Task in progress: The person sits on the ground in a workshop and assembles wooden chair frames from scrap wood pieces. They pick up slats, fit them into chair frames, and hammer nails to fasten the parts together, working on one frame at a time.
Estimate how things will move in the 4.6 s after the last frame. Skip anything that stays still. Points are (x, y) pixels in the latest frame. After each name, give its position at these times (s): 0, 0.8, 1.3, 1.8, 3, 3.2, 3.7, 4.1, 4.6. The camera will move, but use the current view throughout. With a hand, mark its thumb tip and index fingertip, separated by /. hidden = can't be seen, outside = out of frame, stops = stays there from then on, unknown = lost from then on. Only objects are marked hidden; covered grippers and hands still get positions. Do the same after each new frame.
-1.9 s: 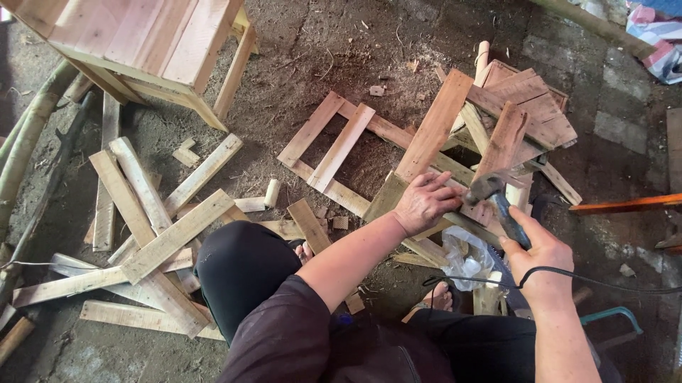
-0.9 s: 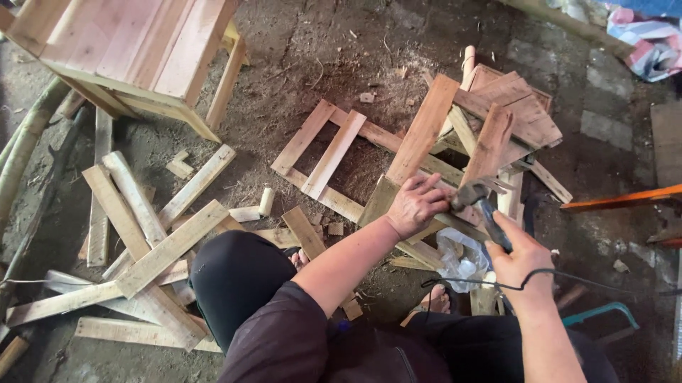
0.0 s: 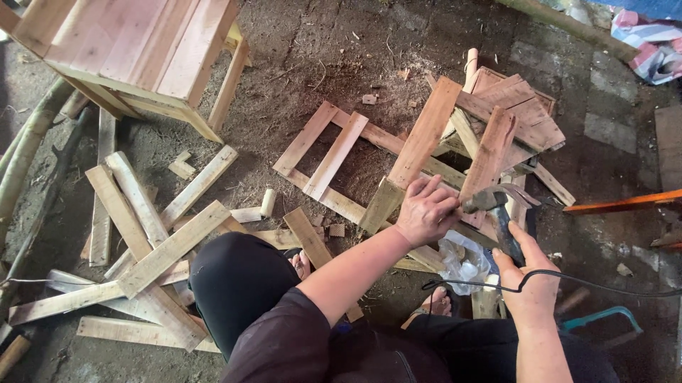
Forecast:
right hand: (498, 258)/(512, 227) (491, 254)/(499, 225) (493, 254)/(505, 225) (491, 253)/(499, 221) (497, 253)/(510, 222) (496, 253)/(500, 221) (492, 247)/(504, 219) (489, 247)/(497, 219) (490, 247)/(498, 220)

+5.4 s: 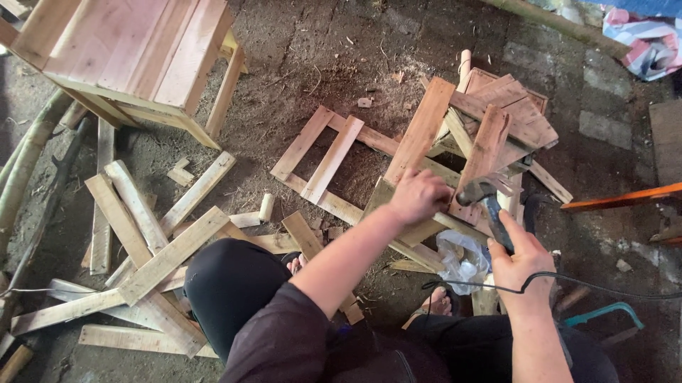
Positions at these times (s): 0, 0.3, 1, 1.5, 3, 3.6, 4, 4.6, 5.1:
left hand: (445, 207)/(445, 203) (450, 206)/(449, 199) (446, 207)/(443, 205) (443, 201)/(442, 197) (443, 219)/(454, 191) (443, 218)/(458, 199) (443, 218)/(453, 204) (443, 218)/(450, 201) (441, 216)/(444, 198)
right hand: (491, 243)/(502, 214) (491, 241)/(502, 211) (491, 251)/(497, 219) (491, 251)/(493, 218) (488, 250)/(493, 216) (493, 246)/(499, 213) (491, 245)/(500, 211) (499, 237)/(505, 204) (489, 241)/(487, 209)

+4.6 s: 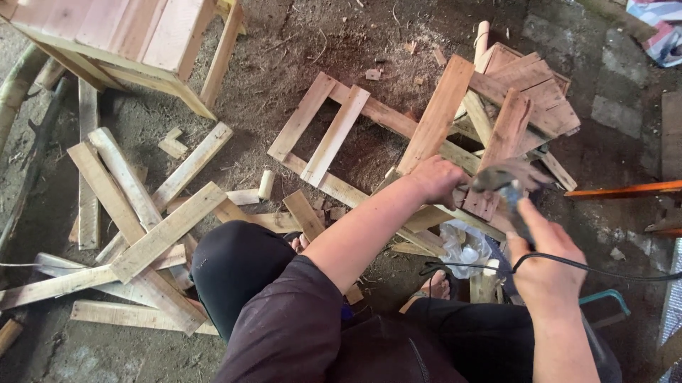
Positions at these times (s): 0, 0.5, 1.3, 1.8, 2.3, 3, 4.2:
claw hammer with dark handle: (522, 226) (505, 225) (502, 231) (505, 227) (519, 240) (515, 247) (508, 229)
left hand: (451, 210)/(460, 193) (449, 207)/(454, 189) (452, 201)/(465, 191) (456, 209)/(456, 190) (456, 202)/(474, 195) (454, 189)/(465, 186) (435, 204)/(466, 144)
right hand: (515, 237)/(526, 203) (504, 239)/(504, 206) (500, 246)/(505, 215) (501, 242)/(506, 208) (508, 257)/(522, 222) (506, 264)/(519, 230) (509, 237)/(497, 204)

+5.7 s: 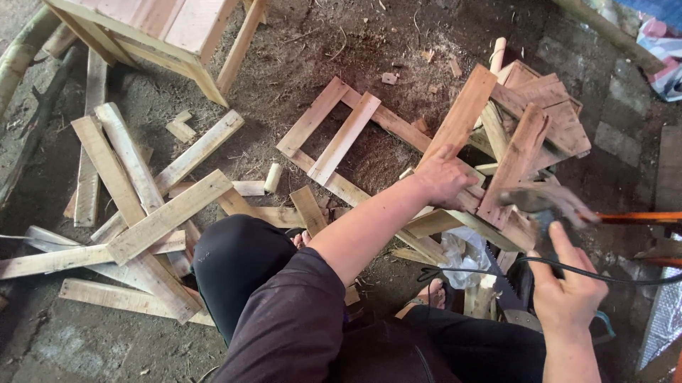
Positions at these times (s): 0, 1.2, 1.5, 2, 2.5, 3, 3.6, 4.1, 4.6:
claw hammer with dark handle: (550, 247) (544, 286) (560, 297) (567, 310) (568, 324) (518, 291) (462, 294) (408, 304) (408, 304)
wooden frame with two wide cross slats: (486, 151) (468, 169) (478, 168) (489, 162) (499, 159) (476, 151) (496, 146) (465, 147) (474, 145)
wooden frame with pale rails and darker cross slats: (432, 221) (432, 221) (432, 221) (432, 221) (432, 221) (432, 221) (432, 221) (420, 240) (420, 236)
left hand: (462, 212)/(471, 185) (452, 216)/(475, 197) (463, 215)/(478, 212) (482, 206)/(491, 200) (480, 200)/(486, 188) (474, 178)/(472, 172) (495, 156)/(491, 157) (461, 160)/(464, 157) (472, 155)/(473, 157)
right hand: (537, 255)/(556, 226) (531, 293)/(549, 262) (545, 300)/(566, 269) (552, 306)/(574, 277) (560, 307)/(576, 292) (514, 279)/(530, 275) (478, 278)/(477, 286) (445, 263)/(462, 233) (457, 259)/(455, 232)

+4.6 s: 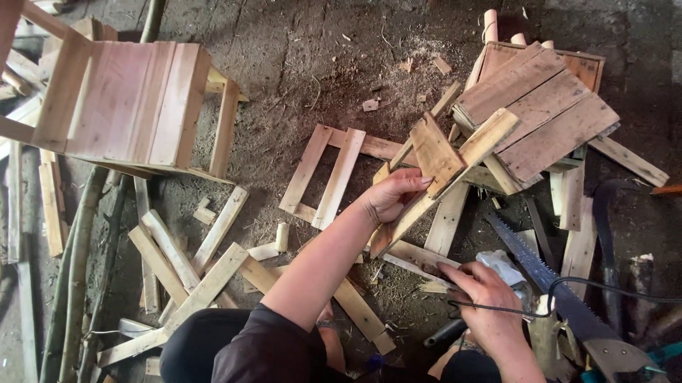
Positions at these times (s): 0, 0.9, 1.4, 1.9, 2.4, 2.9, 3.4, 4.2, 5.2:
claw hammer with dark handle: (448, 332) (448, 332) (448, 332) hidden hidden hidden hidden hidden (471, 317)
wooden frame with two wide cross slats: (428, 170) (441, 180) (457, 210) (368, 193) (329, 201) (325, 212) (261, 347) (272, 261) (267, 272)
wooden frame with pale rails and darker cross slats: (421, 272) (425, 264) (441, 258) (429, 243) (418, 261) (448, 261) stops
left hand: (427, 183)/(436, 181) (440, 219)/(451, 203) (435, 224)/(466, 230) (365, 238)/(382, 218) (347, 228)/(355, 208) (347, 236)/(355, 226) (266, 319)/(277, 353) (355, 272)/(349, 249) (333, 282)/(324, 277)
right hand: (454, 297)/(444, 267) (475, 279)/(471, 262) (483, 266)/(482, 252) (472, 239)/(472, 224) (426, 249)/(426, 233) (369, 277)/(357, 249) (305, 301)/(262, 303) (369, 277)/(379, 260) (471, 297)/(482, 306)

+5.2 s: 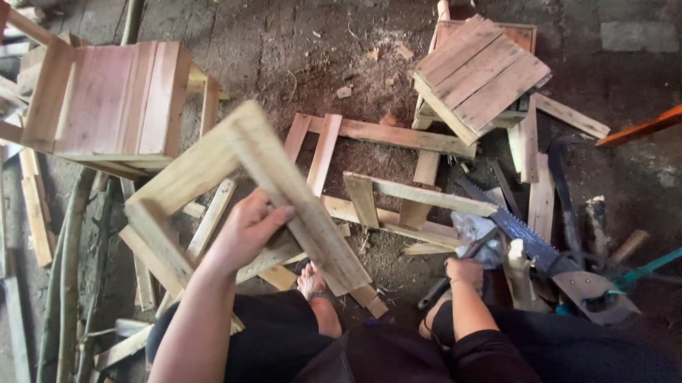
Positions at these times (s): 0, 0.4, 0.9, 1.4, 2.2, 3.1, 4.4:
claw hammer with dark handle: (450, 279) (478, 266) (517, 246) (395, 246) (339, 266) (341, 266) (349, 313)
wooden frame with two wide cross slats: (237, 207) (261, 207) (240, 219) (243, 218) (225, 239) (220, 248) (255, 173)
left hand: (296, 215)/(290, 215) (327, 220)/(324, 210) (317, 231)/(302, 230) (293, 243)/(288, 246) (271, 257)/(268, 218) (280, 279)/(272, 261) (320, 248)/(324, 208)
right hand: (450, 262)/(462, 270) (485, 244)/(485, 242) (538, 214)/(552, 213) (413, 273)/(402, 236) (356, 280)/(339, 255) (362, 288)/(348, 260) (350, 310)/(327, 264)

